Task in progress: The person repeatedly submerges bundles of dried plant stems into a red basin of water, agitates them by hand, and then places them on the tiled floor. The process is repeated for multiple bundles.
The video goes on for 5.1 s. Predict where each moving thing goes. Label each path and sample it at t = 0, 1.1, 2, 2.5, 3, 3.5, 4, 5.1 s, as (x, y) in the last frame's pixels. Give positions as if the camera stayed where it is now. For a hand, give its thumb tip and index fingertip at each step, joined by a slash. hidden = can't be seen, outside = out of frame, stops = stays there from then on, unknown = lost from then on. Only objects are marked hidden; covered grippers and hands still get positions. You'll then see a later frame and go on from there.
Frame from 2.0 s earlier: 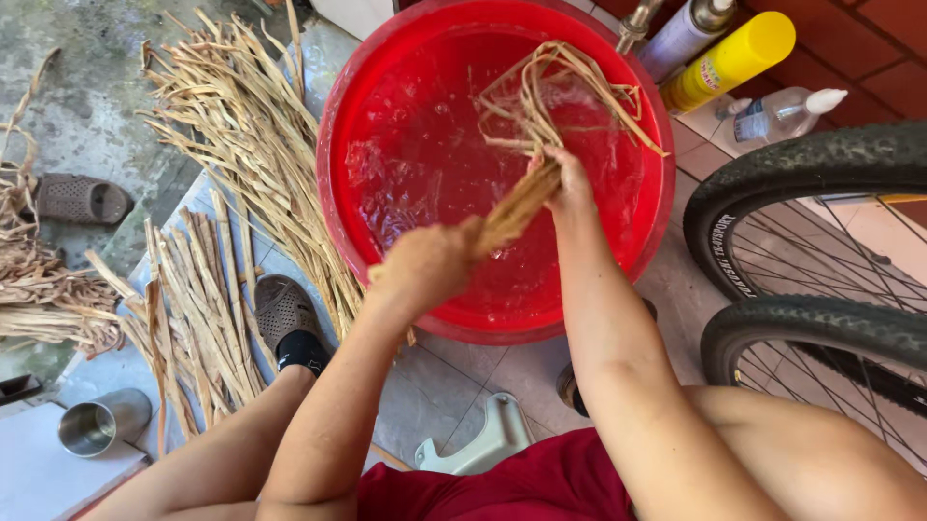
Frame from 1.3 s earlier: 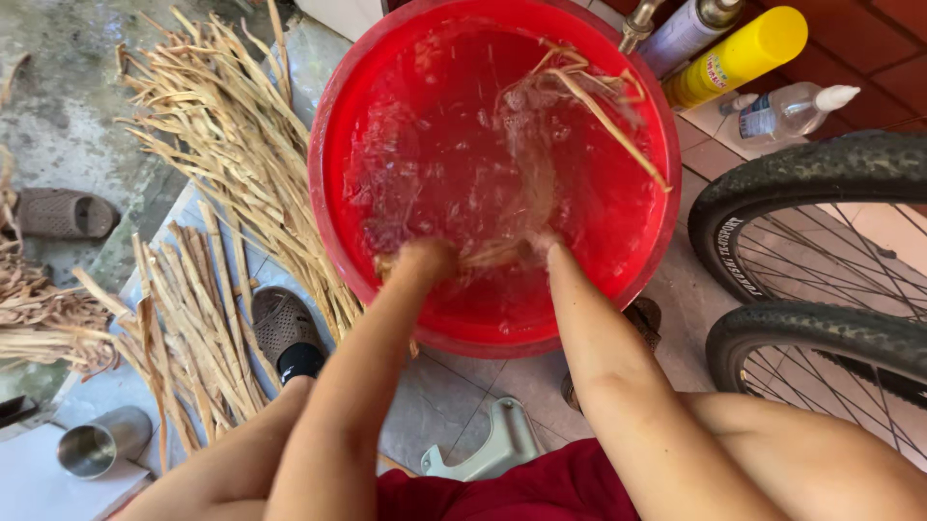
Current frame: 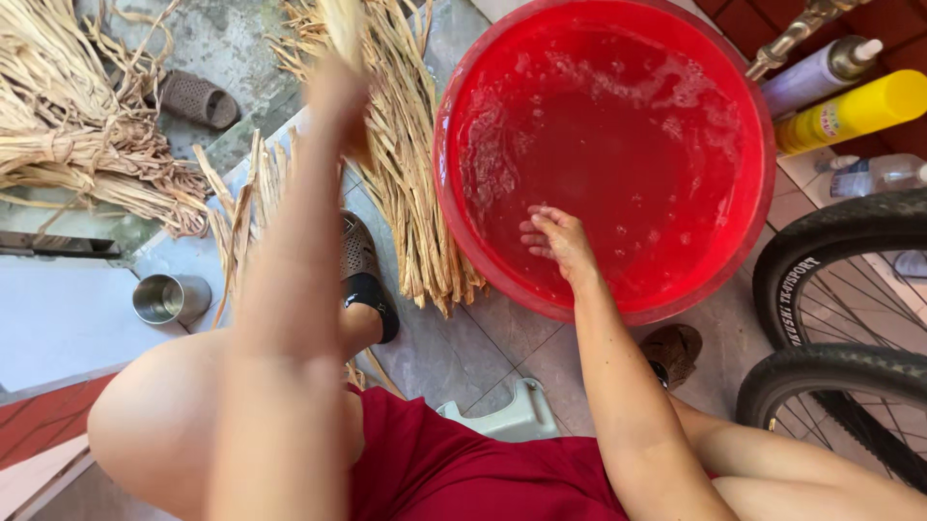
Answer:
bundle of dried plant stems: (342, 29) (4, 174) hidden hidden hidden hidden hidden hidden
bundle of dried plant stems: (249, 224) (249, 224) (249, 224) (257, 299) (171, 289) (37, 62) (596, 159) (548, 264)
left hand: (388, 59)/(340, 33) (214, 179)/(184, 156) (307, 313)/(240, 317) (285, 310)/(268, 300) (196, 305)/(189, 284) (98, 116)/(78, 67) (607, 169)/(660, 118) (588, 151)/(588, 161)
right hand: (536, 216)/(530, 209) (499, 225)/(513, 199) (506, 226)/(509, 216) (506, 226)/(505, 221) (505, 226)/(502, 220) (486, 212)/(492, 174) (758, 117)/(722, 89) (574, 188)/(570, 179)

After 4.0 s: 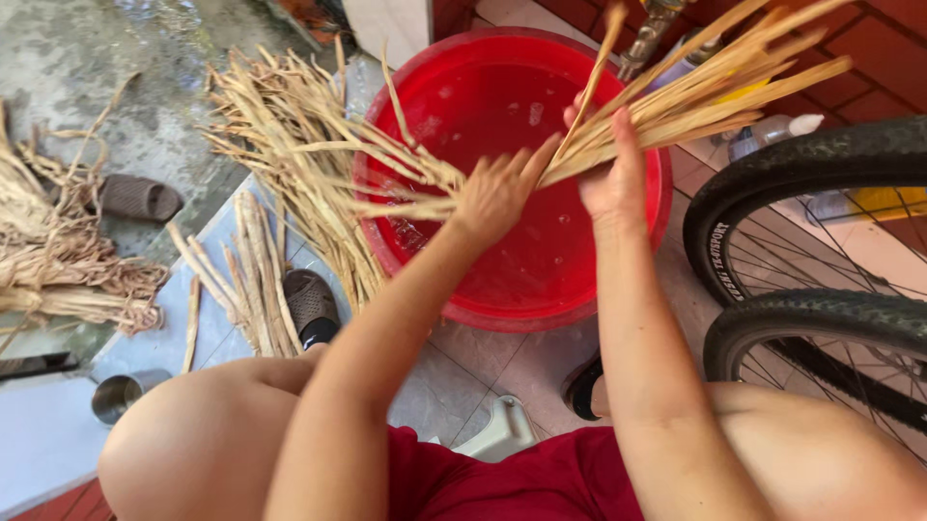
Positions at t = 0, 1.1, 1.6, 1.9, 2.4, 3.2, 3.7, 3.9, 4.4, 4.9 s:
bundle of dried plant stems: (507, 177) (512, 217) (509, 241) (510, 259) (505, 250) (494, 240) (485, 240) (503, 232) (491, 275) (498, 242)
left hand: (519, 184)/(549, 130) (505, 170)/(512, 179) (515, 189)/(519, 199) (504, 219)/(520, 229) (533, 231)/(526, 205) (519, 224)/(512, 193) (491, 215)/(488, 207) (518, 200)/(519, 204) (542, 270)/(539, 258) (544, 209)/(545, 210)
right hand: (622, 112)/(593, 94) (501, 206)/(498, 198) (508, 205)/(509, 208) (514, 211)/(512, 213) (556, 176)/(561, 165) (653, 132)/(653, 128) (673, 145)/(725, 116) (604, 155)/(626, 137) (538, 204)/(535, 207) (549, 181)/(554, 191)

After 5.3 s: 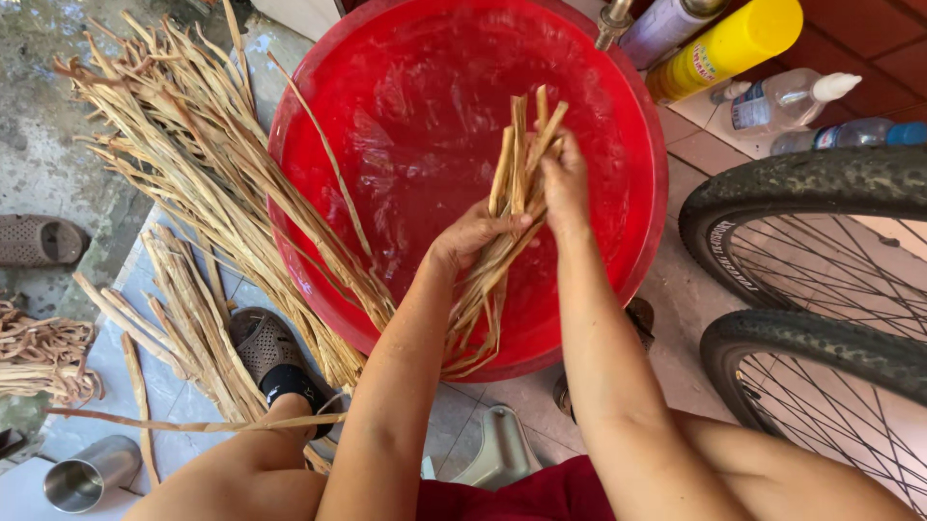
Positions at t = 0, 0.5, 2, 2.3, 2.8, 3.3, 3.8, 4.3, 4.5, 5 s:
bundle of dried plant stems: (471, 307) (468, 310) (467, 307) (464, 305) (465, 303) (440, 301) (546, 130) (475, 210) (465, 219) (506, 136)
left hand: (528, 224)/(530, 210) (527, 227)/(540, 214) (518, 228)/(517, 203) (513, 227)/(504, 180) (507, 219)/(505, 207) (525, 252)/(502, 216) (437, 168)/(424, 121) (537, 262)/(507, 270) (518, 239)/(517, 248) (486, 175)/(485, 187)
right hand: (542, 145)/(541, 127) (576, 127)/(569, 114) (536, 147)/(545, 125) (492, 202)/(501, 187) (576, 137)/(584, 138) (526, 175)/(523, 176) (817, 43)/(816, 29) (529, 158)/(540, 154) (532, 165)/(537, 167) (698, 105)/(714, 98)

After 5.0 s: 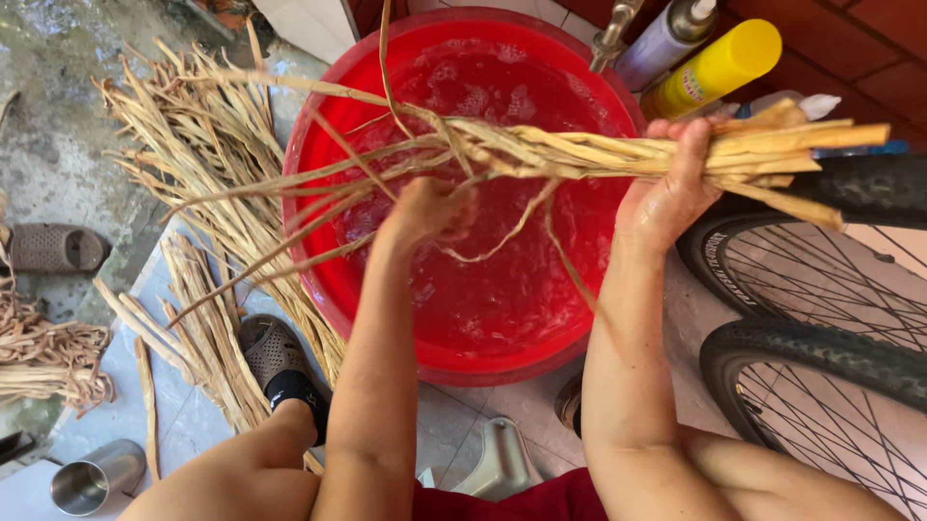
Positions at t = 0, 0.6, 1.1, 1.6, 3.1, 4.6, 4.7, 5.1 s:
bundle of dried plant stems: (507, 151) (471, 160) (448, 139) (499, 213) (467, 270) (421, 266) (420, 262) (447, 220)
left hand: (488, 188)/(487, 200) (568, 255)/(563, 270) (491, 122)/(513, 132) (408, 90)/(413, 102) (491, 247)/(486, 240) (435, 164)/(450, 180) (429, 157)/(442, 169) (425, 191)/(431, 186)
right hand: (686, 122)/(701, 116) (576, 174)/(592, 167) (595, 169)/(601, 162) (713, 149)/(715, 140) (534, 130)/(536, 119) (538, 149)/(518, 149) (489, 178)/(478, 170) (450, 179)/(442, 172)

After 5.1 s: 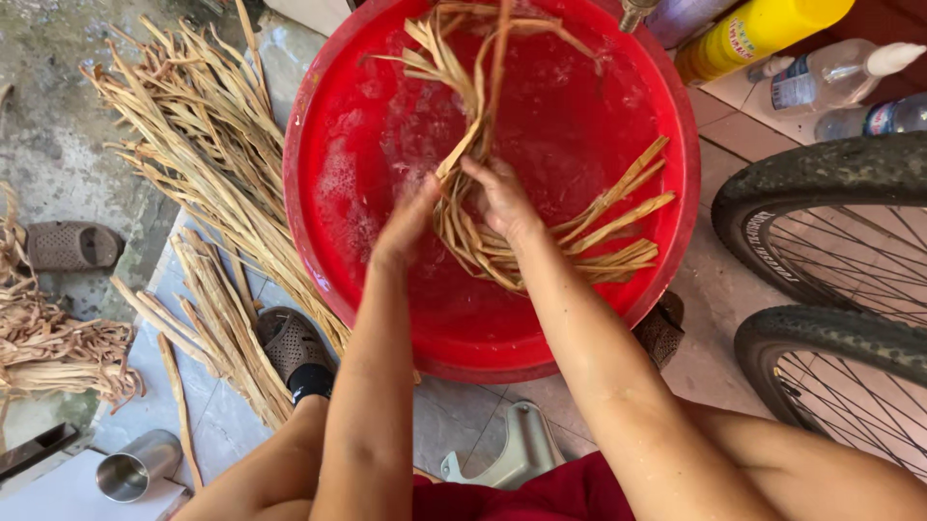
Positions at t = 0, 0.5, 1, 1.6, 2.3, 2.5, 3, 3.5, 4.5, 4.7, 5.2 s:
bundle of dried plant stems: (461, 203) (489, 207) (477, 192) (432, 173) (482, 168) (477, 167) (524, 153) (492, 155) (490, 175) (488, 170) (481, 165)
left hand: (436, 173)/(442, 165) (492, 228)/(488, 216) (498, 205)/(489, 210) (444, 151)/(441, 140) (495, 213)/(497, 213) (513, 233)/(513, 238) (524, 225)/(524, 204) (512, 201)/(517, 207) (514, 270)/(517, 262) (514, 261)/(515, 249) (496, 256)/(488, 244)
right hand: (462, 159)/(453, 150) (478, 139)/(477, 152) (468, 165)/(469, 163) (465, 182)/(473, 140) (490, 144)/(466, 133) (468, 167)/(459, 149) (555, 87)/(527, 95) (515, 108)/(515, 138) (513, 264)/(506, 254) (521, 238)/(518, 218) (529, 250)/(529, 246)

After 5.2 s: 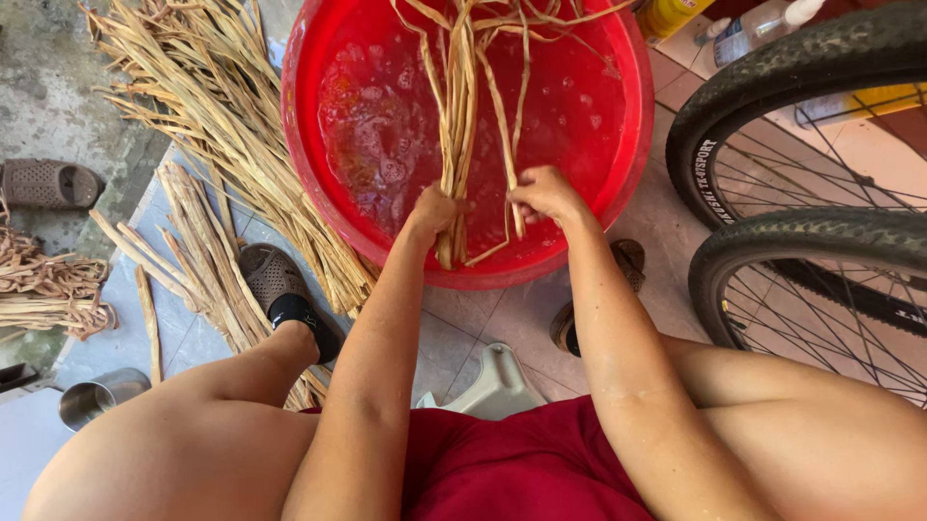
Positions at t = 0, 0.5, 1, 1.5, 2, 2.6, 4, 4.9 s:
bundle of dried plant stems: (463, 116) (480, 98) (467, 96) (477, 71) (502, 134) outside hidden hidden
left hand: (475, 203)/(468, 194) (496, 195)/(493, 178) (479, 191)/(488, 194) (470, 194)/(463, 188) (473, 235)/(492, 219) (360, 401)/(404, 313) (384, 244)/(365, 246) (214, 353)/(165, 351)
right hand: (505, 198)/(506, 197) (504, 181)/(497, 178) (482, 196)/(478, 186) (472, 157)/(481, 149) (478, 133)/(481, 152) (468, 155)/(460, 158) (410, 207)/(410, 186) (418, 218)/(413, 210)

